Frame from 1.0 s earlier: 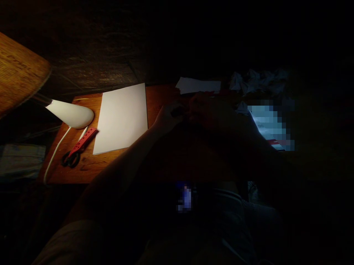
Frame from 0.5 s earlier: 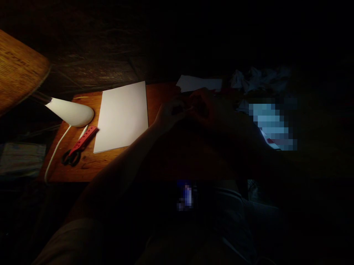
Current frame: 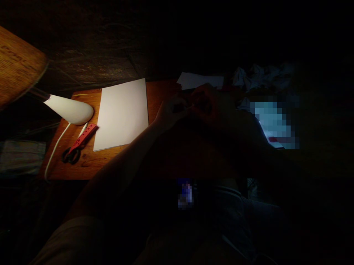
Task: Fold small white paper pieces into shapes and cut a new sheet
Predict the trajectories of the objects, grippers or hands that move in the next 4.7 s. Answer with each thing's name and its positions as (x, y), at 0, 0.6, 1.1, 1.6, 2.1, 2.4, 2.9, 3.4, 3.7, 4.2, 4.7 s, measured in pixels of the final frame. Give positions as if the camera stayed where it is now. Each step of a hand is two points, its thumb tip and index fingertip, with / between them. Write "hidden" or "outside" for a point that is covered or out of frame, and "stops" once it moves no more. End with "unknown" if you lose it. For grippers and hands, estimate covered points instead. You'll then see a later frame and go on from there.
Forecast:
small folded white paper piece: (190, 107) (193, 100) (191, 100) (191, 101) stops
left hand: (193, 111)/(185, 110) (194, 107)/(186, 110) (193, 102)/(184, 109) (194, 107)/(187, 108) (194, 105)/(187, 108) (194, 106)/(187, 108) (193, 106)/(187, 108) (193, 106)/(186, 108) (195, 107)/(186, 109) (195, 109)/(186, 110) (193, 104)/(186, 109)
right hand: (188, 110)/(189, 97) (186, 105)/(192, 96) (188, 109)/(191, 106) (188, 106)/(191, 107) (191, 106)/(191, 106) (190, 106)/(191, 105) (190, 106)/(191, 106) (191, 105)/(192, 105) (191, 108)/(194, 106) (188, 105)/(197, 110) (189, 100)/(196, 107)

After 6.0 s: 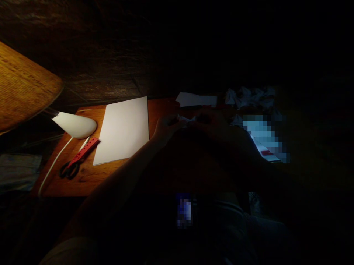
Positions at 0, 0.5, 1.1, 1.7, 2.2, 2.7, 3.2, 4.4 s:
left hand: (189, 120)/(181, 125) (191, 123)/(180, 127) (192, 126)/(182, 128) (190, 126)/(180, 128) (190, 125)/(184, 122) (189, 122)/(180, 126) (189, 120)/(180, 122) (184, 115)/(174, 120)
right hand: (186, 122)/(193, 123) (186, 123)/(194, 125) (183, 125)/(192, 130) (183, 128)/(192, 126) (185, 123)/(191, 123) (183, 124)/(190, 124) (185, 117)/(190, 116) (191, 110)/(192, 122)

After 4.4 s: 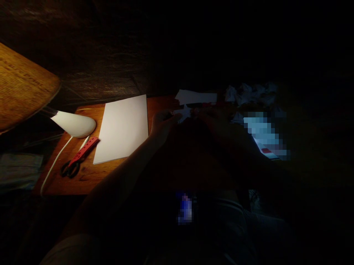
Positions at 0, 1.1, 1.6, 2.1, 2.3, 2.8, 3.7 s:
small folded white paper piece: (183, 113) (191, 110) (189, 113) (187, 114) (187, 112) (185, 117) (186, 119)
left hand: (183, 113)/(173, 118) (185, 115)/(178, 119) (188, 120)/(180, 114) (186, 124)/(184, 118) (186, 122)/(185, 118) (181, 125)/(182, 128) (181, 128)/(184, 130)
right hand: (191, 108)/(192, 120) (190, 115)/(194, 120) (188, 115)/(195, 119) (190, 120)/(190, 115) (191, 121)/(187, 114) (190, 122)/(186, 120) (193, 125)/(191, 126)

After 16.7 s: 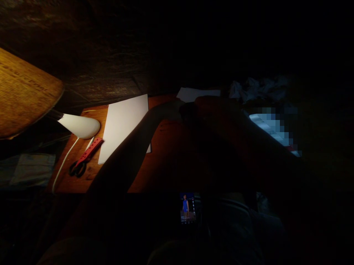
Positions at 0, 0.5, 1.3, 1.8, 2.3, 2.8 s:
small folded white paper piece: hidden hidden (187, 125) (188, 118) (187, 116) (188, 113)
left hand: (182, 124)/(184, 117) (182, 124)/(179, 117) (185, 127)/(187, 124) (187, 123)/(189, 117) (190, 116)/(183, 116) (191, 115)/(183, 120)
right hand: (199, 122)/(199, 117) (192, 121)/(195, 117) (195, 124)/(189, 120) (192, 115)/(190, 116) (185, 113)/(193, 116) (188, 112)/(190, 113)

